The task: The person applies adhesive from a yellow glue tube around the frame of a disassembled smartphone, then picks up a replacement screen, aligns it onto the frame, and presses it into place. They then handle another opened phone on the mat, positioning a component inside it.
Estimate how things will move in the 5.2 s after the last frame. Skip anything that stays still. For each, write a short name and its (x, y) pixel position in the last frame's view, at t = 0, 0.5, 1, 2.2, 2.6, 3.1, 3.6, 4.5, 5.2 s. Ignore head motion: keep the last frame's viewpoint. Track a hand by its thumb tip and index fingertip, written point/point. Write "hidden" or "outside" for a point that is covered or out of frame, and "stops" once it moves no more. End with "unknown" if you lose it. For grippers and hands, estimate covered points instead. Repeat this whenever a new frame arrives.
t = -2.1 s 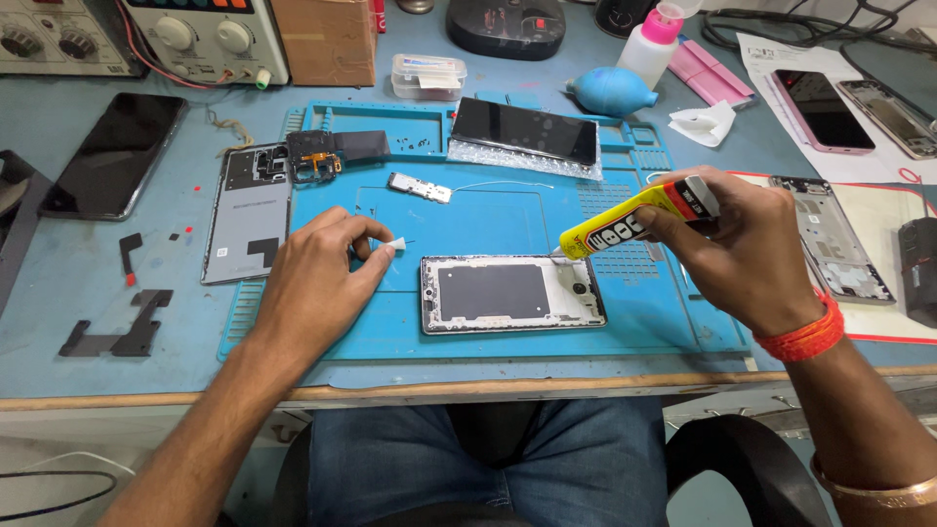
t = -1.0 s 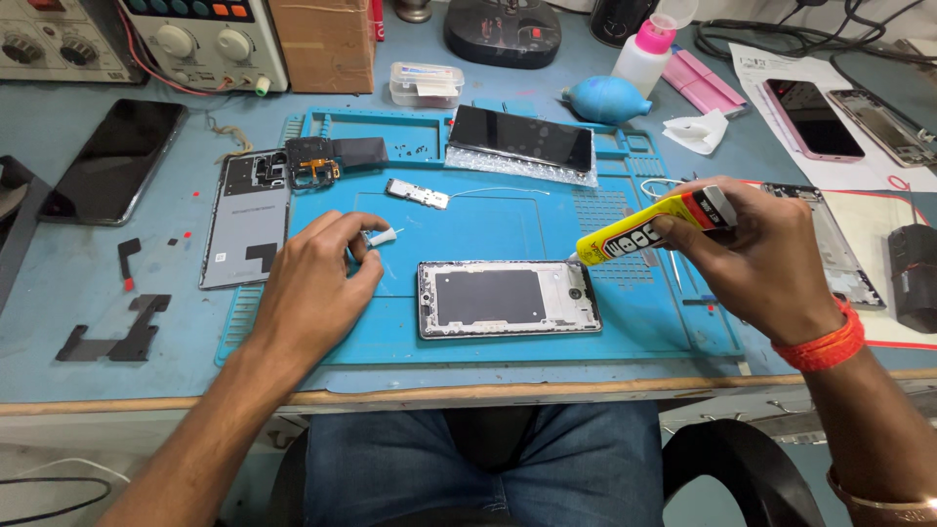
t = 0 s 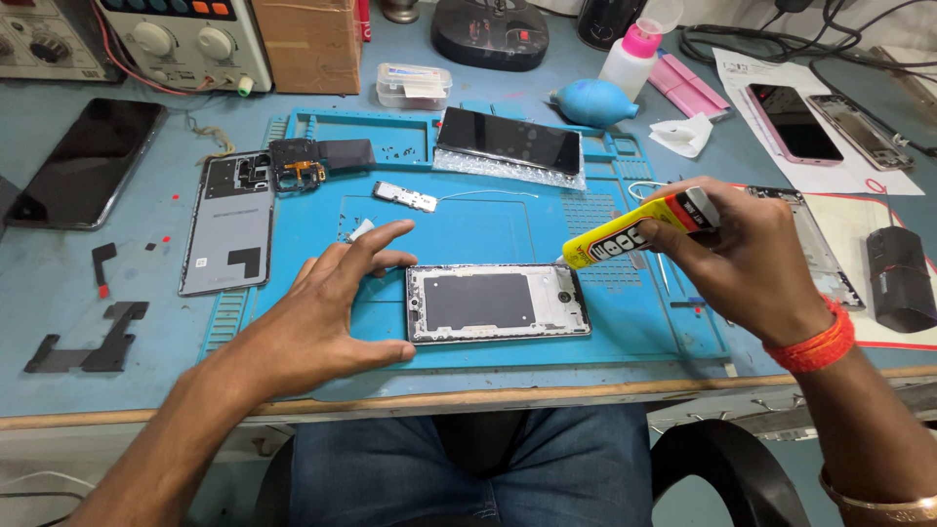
yellow glue tube: (634, 228) (645, 227) (647, 227) (658, 229) (659, 229) (662, 232) (664, 237) (661, 239) (669, 254)
left hand: (411, 363)/(413, 219) (408, 361)/(418, 226) (413, 354)/(424, 229) (423, 345)/(417, 227) stops
right hand: (650, 230)/(657, 200) (657, 227)/(666, 198) (659, 227)/(671, 198) (671, 230)/(680, 201) (672, 230)/(682, 199) (677, 234)/(687, 201) (675, 239)/(689, 196) (675, 242)/(690, 201) (682, 255)/(693, 230)

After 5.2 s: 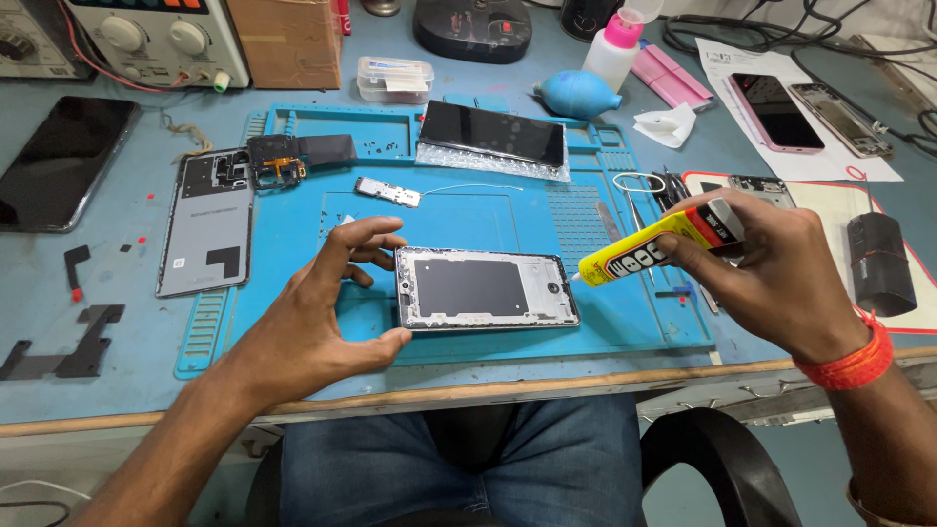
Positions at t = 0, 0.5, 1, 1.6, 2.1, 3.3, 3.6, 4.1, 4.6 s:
yellow glue tube: (654, 244) (656, 244) (659, 252) (660, 261) (662, 264) (670, 282) (668, 281) (668, 287) (660, 289)
right hand: (667, 245)/(678, 220) (669, 245)/(681, 218) (673, 252)/(683, 223) (672, 260)/(679, 232) (673, 263)/(680, 231) (685, 284)/(688, 248) (682, 281)/(686, 246) (680, 290)/(684, 254) (673, 290)/(677, 254)

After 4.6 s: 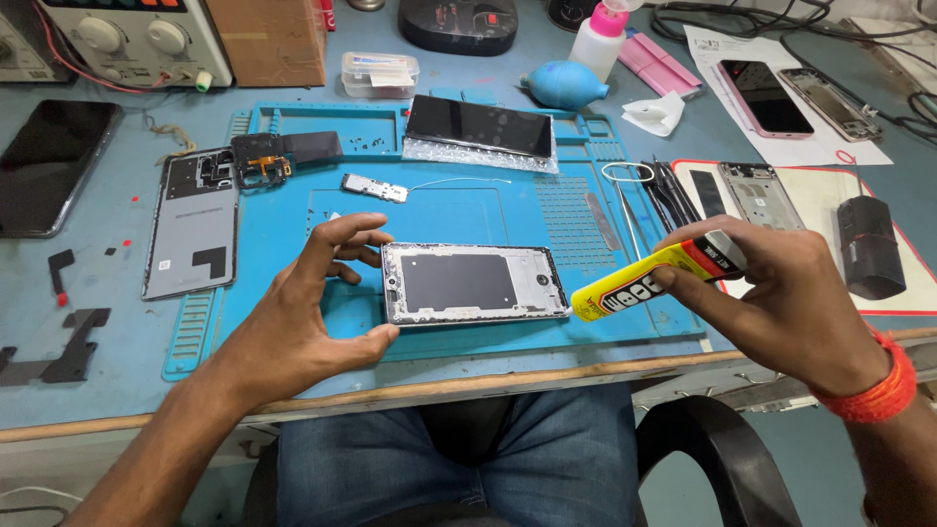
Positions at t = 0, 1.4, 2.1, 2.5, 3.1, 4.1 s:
yellow glue tube: (651, 278) (659, 272) (643, 274) (636, 275) (624, 275) (596, 275)
right hand: (664, 279)/(668, 242) (672, 277)/(671, 245) (655, 275)/(656, 241) (648, 276)/(652, 240) (635, 275)/(638, 237) (609, 275)/(609, 239)

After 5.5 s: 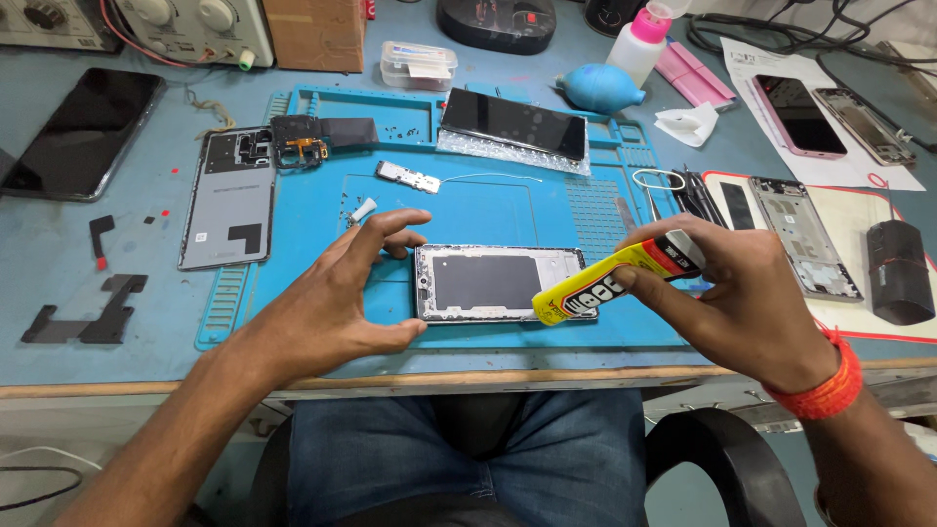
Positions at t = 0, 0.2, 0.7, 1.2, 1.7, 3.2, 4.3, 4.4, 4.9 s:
yellow glue tube: (612, 277) (608, 277) (610, 275) (612, 276) (599, 277) (565, 278) (532, 275) stops
right hand: (624, 276)/(625, 239) (620, 275)/(622, 236) (619, 274)/(622, 234) (624, 275)/(625, 235) (610, 277)/(613, 240) (573, 277)/(574, 239) (542, 278)/(544, 245) (544, 279)/(545, 244) (533, 278)/(535, 244)

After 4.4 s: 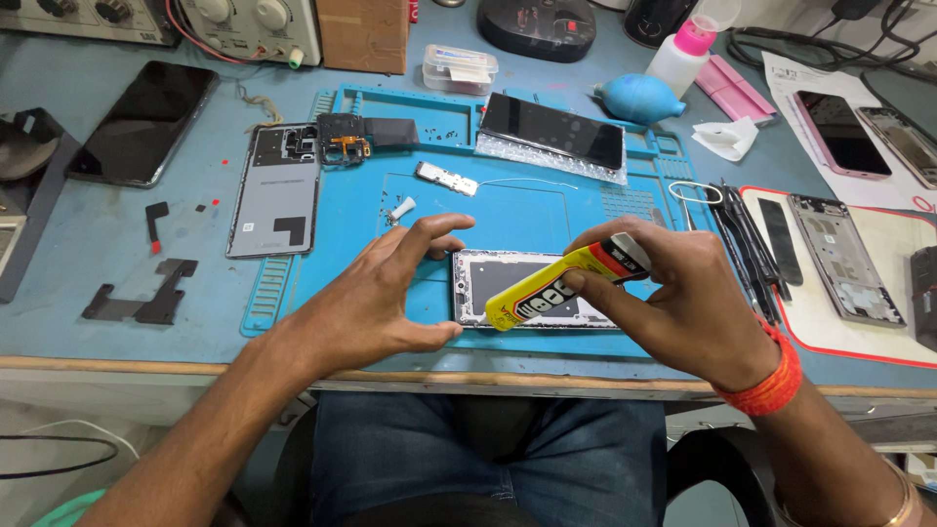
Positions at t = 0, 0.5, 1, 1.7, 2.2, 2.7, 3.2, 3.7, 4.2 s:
yellow glue tube: (562, 283) (555, 284) (547, 276) (548, 279) (549, 280) (549, 285) (550, 286) (558, 288) (581, 288)
right hand: (574, 286)/(577, 251) (564, 284)/(567, 250) (553, 275)/(558, 245) (556, 276)/(564, 247) (558, 280)/(565, 250) (559, 284)/(563, 253) (558, 289)/(564, 256) (567, 290)/(570, 257) (590, 290)/(591, 256)

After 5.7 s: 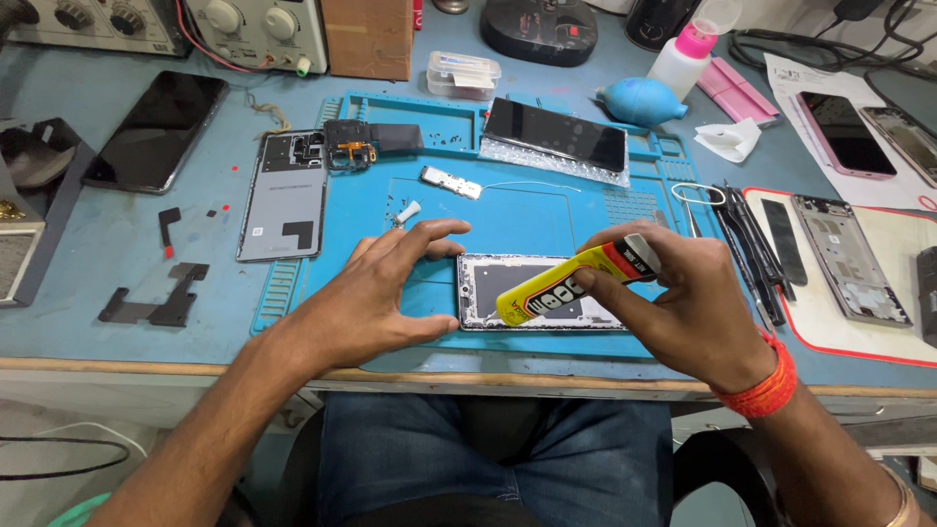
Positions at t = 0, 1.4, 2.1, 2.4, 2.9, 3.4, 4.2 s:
yellow glue tube: (575, 281) (628, 289) (659, 290) (668, 290) (646, 236) (655, 232) (614, 225)
right hand: (584, 279)/(591, 248) (638, 288)/(646, 252) (670, 286)/(679, 256) (680, 288)/(690, 257) (655, 236)/(671, 212) (661, 230)/(678, 214) (619, 223)/(638, 198)

